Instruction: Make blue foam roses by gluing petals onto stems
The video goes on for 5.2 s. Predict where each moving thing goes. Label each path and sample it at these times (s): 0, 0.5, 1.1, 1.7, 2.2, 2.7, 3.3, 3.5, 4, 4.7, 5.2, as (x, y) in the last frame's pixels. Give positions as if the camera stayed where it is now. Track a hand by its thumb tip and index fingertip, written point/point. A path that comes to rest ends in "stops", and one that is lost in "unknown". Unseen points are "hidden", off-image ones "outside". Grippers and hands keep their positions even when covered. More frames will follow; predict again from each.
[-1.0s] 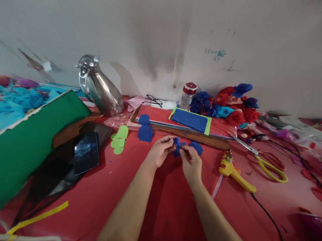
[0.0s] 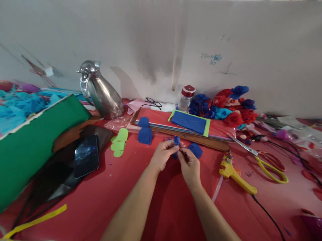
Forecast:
blue foam rosebud on a stem: (177, 141) (177, 141) (176, 141) (177, 140) (176, 141) (183, 149) (186, 147) (186, 149) (185, 149) (185, 143) (187, 145)
left hand: (182, 147)/(182, 145) (182, 146)/(181, 145) (181, 146)/(182, 144) (177, 141)/(181, 139) (179, 144)/(183, 144) (178, 144)/(183, 146) (181, 146)/(182, 151) (182, 148)/(182, 152) (181, 148)/(182, 153) (181, 147)/(183, 146) (182, 148)/(185, 147)
right hand: (178, 152)/(176, 151) (179, 153)/(176, 153) (180, 153)/(176, 152) (181, 152)/(178, 150) (184, 151)/(184, 146) (192, 150)/(189, 144) (193, 148)/(190, 150) (194, 148)/(191, 148) (192, 148)/(189, 150) (189, 147)/(188, 147) (191, 147)/(191, 150)

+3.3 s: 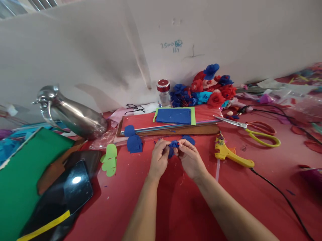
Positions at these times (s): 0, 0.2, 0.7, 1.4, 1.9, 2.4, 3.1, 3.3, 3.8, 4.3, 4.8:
left hand: (170, 145)/(173, 149) (171, 146)/(173, 150) (170, 147)/(173, 151) (170, 145)/(173, 143) (173, 146)/(175, 144) (172, 146)/(174, 144) (174, 146)/(175, 149) (173, 146)/(173, 147) (169, 147)/(167, 148) (174, 148)/(175, 146) (174, 146)/(175, 142)
right hand: (180, 144)/(179, 146) (181, 144)/(179, 144) (179, 145)/(178, 147) (176, 143)/(177, 143) (179, 143)/(180, 145) (178, 144)/(179, 144) (174, 147)/(174, 145) (176, 146)/(176, 145) (175, 151)/(174, 150) (176, 150)/(173, 147) (178, 148)/(178, 145)

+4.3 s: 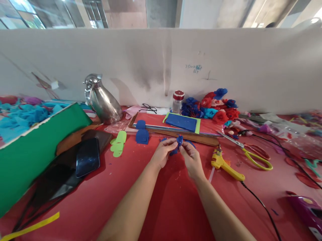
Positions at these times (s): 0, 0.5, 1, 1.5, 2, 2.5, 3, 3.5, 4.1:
right hand: (179, 147)/(177, 145) (181, 145)/(181, 144) (184, 145)/(185, 144) (186, 145)/(185, 145) (189, 145)/(188, 145) (188, 146)/(187, 147) (189, 145)/(188, 146) (185, 146)/(185, 148) (186, 146)/(187, 145)

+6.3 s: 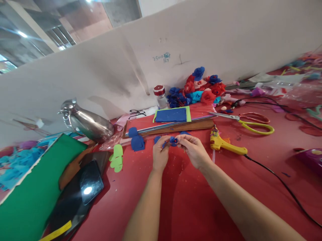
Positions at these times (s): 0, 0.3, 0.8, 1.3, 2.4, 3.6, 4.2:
blue foam rosebud on a stem: (173, 141) (171, 139) (171, 138) (171, 136) (166, 136) (165, 134) (171, 133)
left hand: (172, 142)/(174, 139) (171, 141)/(173, 139) (171, 140)/(173, 138) (171, 140)/(173, 138) (168, 138)/(167, 136) (170, 139)/(171, 138) (175, 141)/(174, 142)
right hand: (177, 139)/(177, 141) (177, 137)/(178, 142) (180, 143)/(173, 134) (179, 144)/(173, 133) (174, 145)/(170, 145) (176, 144)/(172, 144) (176, 142)/(174, 140)

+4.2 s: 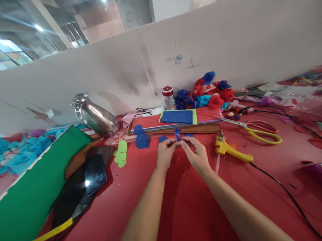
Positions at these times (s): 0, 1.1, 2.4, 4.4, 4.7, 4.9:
blue foam rosebud on a stem: (178, 134) (182, 136) (219, 104) hidden (193, 127) (180, 135)
blue foam petal: hidden (163, 141) (163, 141) (165, 138) (165, 136) (160, 131)
left hand: (181, 142)/(180, 143) (185, 143)/(188, 144) (186, 148)/(186, 148) (167, 141)/(163, 132) (167, 141)/(163, 131) (165, 138)/(167, 134)
right hand: (182, 142)/(180, 141) (182, 141)/(182, 143) (200, 122)/(198, 124) unknown

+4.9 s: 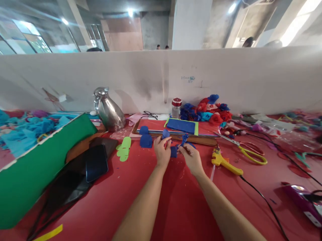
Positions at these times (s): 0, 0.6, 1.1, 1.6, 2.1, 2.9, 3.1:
blue foam rosebud on a stem: (184, 140) (182, 142) (180, 144) (178, 140) stops
blue foam petal: (166, 135) (180, 141) (179, 144) stops
left hand: (169, 141)/(171, 138) (179, 145)/(181, 144) (183, 146)/(186, 146) (182, 146)/(182, 146) (181, 145)/(182, 145) stops

